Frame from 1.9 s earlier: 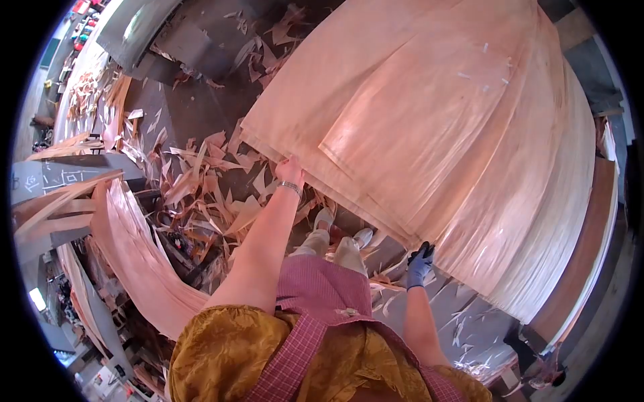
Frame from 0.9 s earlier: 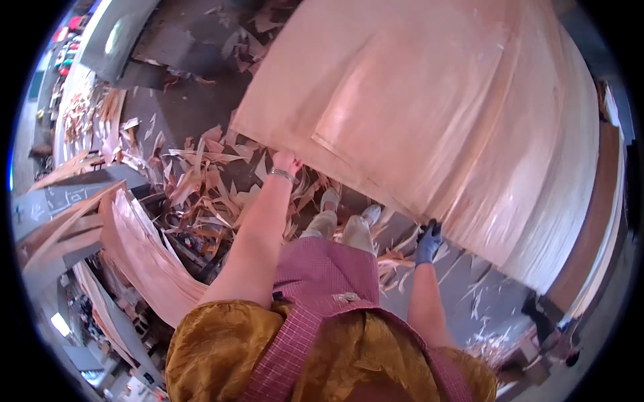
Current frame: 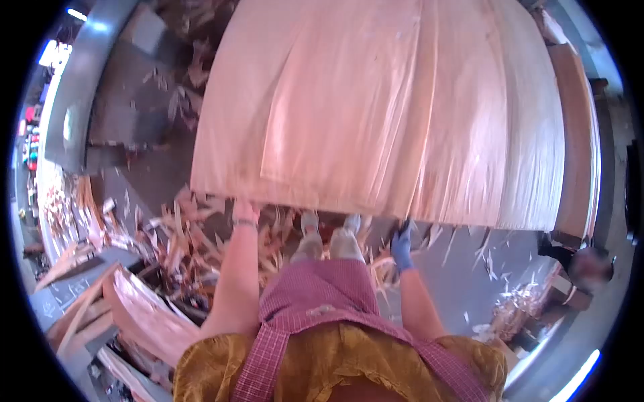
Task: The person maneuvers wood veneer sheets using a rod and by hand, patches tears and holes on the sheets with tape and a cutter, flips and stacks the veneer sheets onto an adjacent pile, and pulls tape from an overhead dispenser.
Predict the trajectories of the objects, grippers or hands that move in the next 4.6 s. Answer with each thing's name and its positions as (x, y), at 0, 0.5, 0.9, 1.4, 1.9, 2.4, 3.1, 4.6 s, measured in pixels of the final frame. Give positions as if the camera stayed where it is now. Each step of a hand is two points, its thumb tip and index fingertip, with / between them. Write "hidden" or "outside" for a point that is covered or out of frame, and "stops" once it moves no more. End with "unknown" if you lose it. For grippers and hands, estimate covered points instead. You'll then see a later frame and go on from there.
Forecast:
veneer sheet with tape patches: (317, 106) (353, 52) (391, 60) (430, 89) (460, 116) (104, 24) stops
thin bamboo rod: hidden hidden (421, 226) (471, 231) (506, 183) (525, 123) (335, 102) hidden
small hand cutter: hidden (381, 223) (420, 238) (468, 242) (494, 231) (501, 215) (327, 169) (38, 158)
left hand: (239, 190)/(247, 194) (292, 202)/(287, 190) (317, 199)/(313, 185) (324, 193)/(327, 175) (385, 225)/(387, 206) (329, 256)/(322, 243) (180, 288)/(182, 284) (63, 229)/(65, 229)
right hand: (398, 229)/(410, 215) (378, 225)/(383, 220) (417, 237)/(422, 232) (466, 240)/(468, 238) (492, 233)/(493, 231) (503, 215)/(497, 217) (322, 159)/(317, 171) (36, 154)/(38, 155)

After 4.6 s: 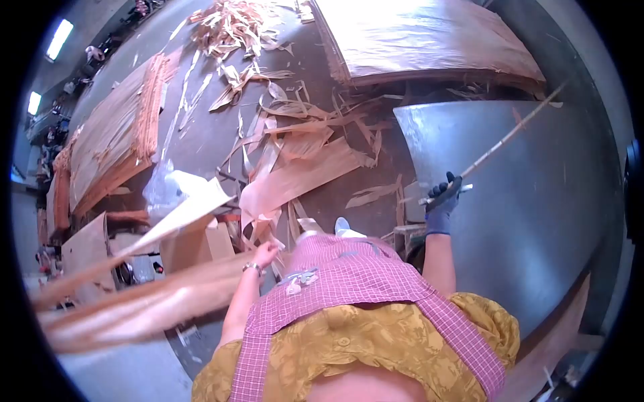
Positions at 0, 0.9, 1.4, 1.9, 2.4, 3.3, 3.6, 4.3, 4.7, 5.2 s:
thin bamboo rod: (508, 136) (421, 11) (398, 15) (389, 13) (412, 2) hidden hidden hidden hidden hidden
veneer sheet with dark torn spot: (423, 40) (423, 40) (423, 40) (392, 3) outside outside outside (409, 35) stops
small hand cutter: (448, 193) (369, 40) (363, 56) (362, 29) outside (346, 5) (341, 12) (347, 58) (395, 79) (476, 77)
left hand: (277, 249)/(276, 247) (318, 16)/(320, 18) (341, 22)/(337, 22) (326, 10)/(322, 12) (325, 10)/(328, 9) (335, 8)/(333, 8) (335, 8)/(333, 9) (318, 16)/(317, 17) (366, 33)/(363, 33) (405, 44)/(400, 44)
right hand: (459, 178)/(449, 175) (371, 36)/(365, 40) (362, 53)/(368, 61) (360, 27)/(359, 31) outside (345, 1)/(347, 8) (340, 8)/(342, 15) (345, 53)/(345, 62) (392, 74)/(391, 83) (471, 72)/(473, 79)

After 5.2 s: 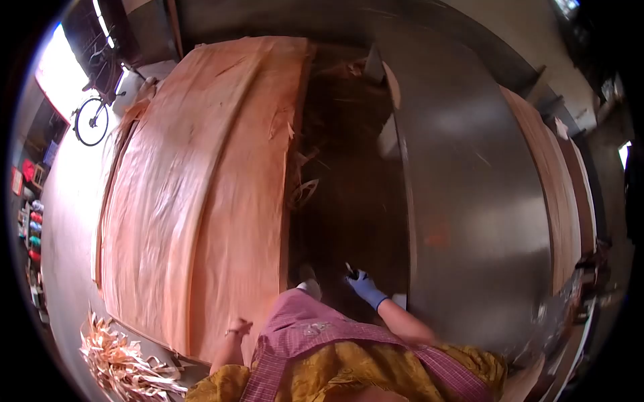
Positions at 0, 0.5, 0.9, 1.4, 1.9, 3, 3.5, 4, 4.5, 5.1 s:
veneer sheet with dark torn spot: (171, 196) (171, 196) (171, 196) (171, 196) (207, 95) (203, 99) (148, 212) stops
small hand cutter: (351, 270) (305, 112) (294, 96) (288, 91) (247, 69) (224, 90) (219, 92) (293, 109) (257, 216) (232, 372)
left hand: (253, 323)/(251, 326) (254, 215)/(251, 216) (255, 151)/(256, 155) (256, 129)/(257, 132) (247, 154)/(248, 157) (280, 123)/(280, 126) (278, 123)/(279, 127) (309, 205)/(310, 207) (335, 320)/(334, 318) outside
right hand: (344, 277)/(351, 274) (300, 111)/(304, 116) (290, 95)/(297, 96) (288, 91)/(294, 91) (248, 70)/(248, 69) (227, 86)/(226, 88) (223, 90)/(217, 90) (298, 109)/(296, 107) (264, 216)/(265, 209) (237, 375)/(237, 366)

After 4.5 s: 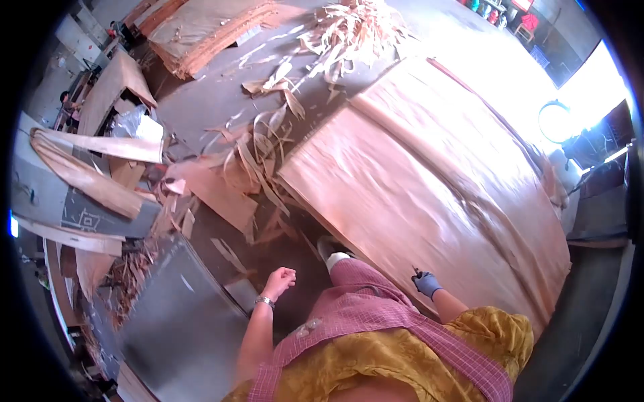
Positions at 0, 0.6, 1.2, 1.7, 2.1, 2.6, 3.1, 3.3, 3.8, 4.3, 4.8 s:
veneer sheet with dark torn spot: (473, 161) (473, 161) (473, 161) (421, 94) (413, 102) (432, 87) (395, 88) (365, 101) (264, 220) (183, 317) (164, 358)
small hand cutter: (417, 272) (310, 146) (298, 163) (305, 114) (338, 98) (347, 82) (283, 89) (250, 113) (155, 202) (121, 290) (127, 315)
left hand: (293, 274)/(294, 273) (193, 195)/(193, 199) (246, 65)/(245, 67) (342, 85)/(343, 84) (349, 89)/(345, 90) (382, 52)/(378, 65) (357, 57)/(355, 61) (341, 68)/(334, 66) (305, 126)/(304, 139) (211, 218)/(210, 221) (153, 262)/(156, 266)
right hand: (413, 278)/(417, 281) (305, 148)/(312, 155) (291, 159)/(294, 171) (305, 110)/(304, 115) (337, 94)/(338, 99) (351, 79)/(349, 83) (289, 83)/(285, 88) (257, 107)/(252, 111) (162, 194)/(163, 207) (125, 290)/(127, 292) (127, 313)/(134, 316)

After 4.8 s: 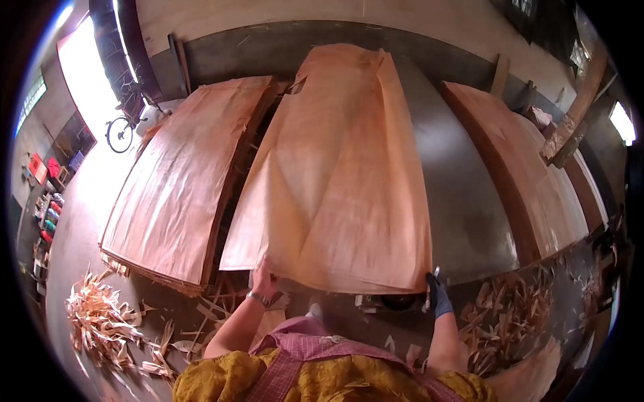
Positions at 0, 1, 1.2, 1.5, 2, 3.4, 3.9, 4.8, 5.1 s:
thin bamboo rod: hidden hidden hidden (461, 259) hidden hidden (493, 174) (465, 173) (465, 173)
veneer sheet with dark torn spot: (332, 171) (387, 159) (390, 160) (393, 160) (389, 157) (407, 161) (429, 165) (413, 174) (412, 171)
small hand cutter: (434, 278) (458, 261) (461, 259) (468, 270) (456, 255) (474, 257) (517, 272) (478, 252) (478, 250)
left hand: (266, 255)/(274, 257) (338, 257)/(339, 265) (336, 257)/(337, 264) (335, 256)/(337, 263) (336, 256)/(336, 263) (335, 256)/(337, 264) (333, 255)/(338, 263) (338, 264)/(341, 270) (335, 263)/(338, 269)
right hand: (428, 278)/(426, 277) (454, 259)/(457, 262) (458, 257)/(460, 260) (464, 269)/(467, 271) (452, 253)/(453, 258) (470, 257)/(474, 257) (515, 273)/(519, 273) (475, 251)/(479, 252) (476, 250)/(479, 251)

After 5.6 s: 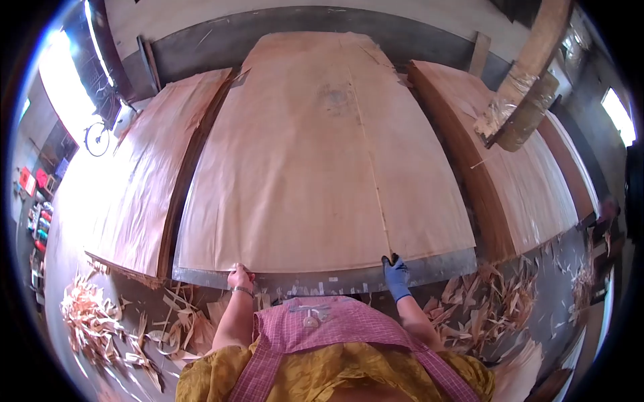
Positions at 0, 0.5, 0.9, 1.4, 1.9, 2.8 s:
thin bamboo rod: (371, 166) (319, 162) (327, 163) stops
veneer sheet with dark torn spot: (317, 161) (289, 171) (331, 160) stops
small hand cutter: (393, 259) (342, 244) (395, 232) (586, 80) (517, 166) (437, 294)
white tape strip: (478, 164) (478, 164) (478, 164) (478, 164) (482, 171) (465, 227)
left hand: (239, 262)/(242, 267) (237, 263)/(243, 269) (231, 268)/(240, 276) (271, 229)/(282, 238) (416, 204)/(411, 211) (524, 184)/(516, 187)
right hand: (385, 258)/(394, 256) (331, 244)/(337, 250) (391, 228)/(394, 228) (582, 75)/(570, 63) (520, 152)/(507, 155) (441, 282)/(434, 284)

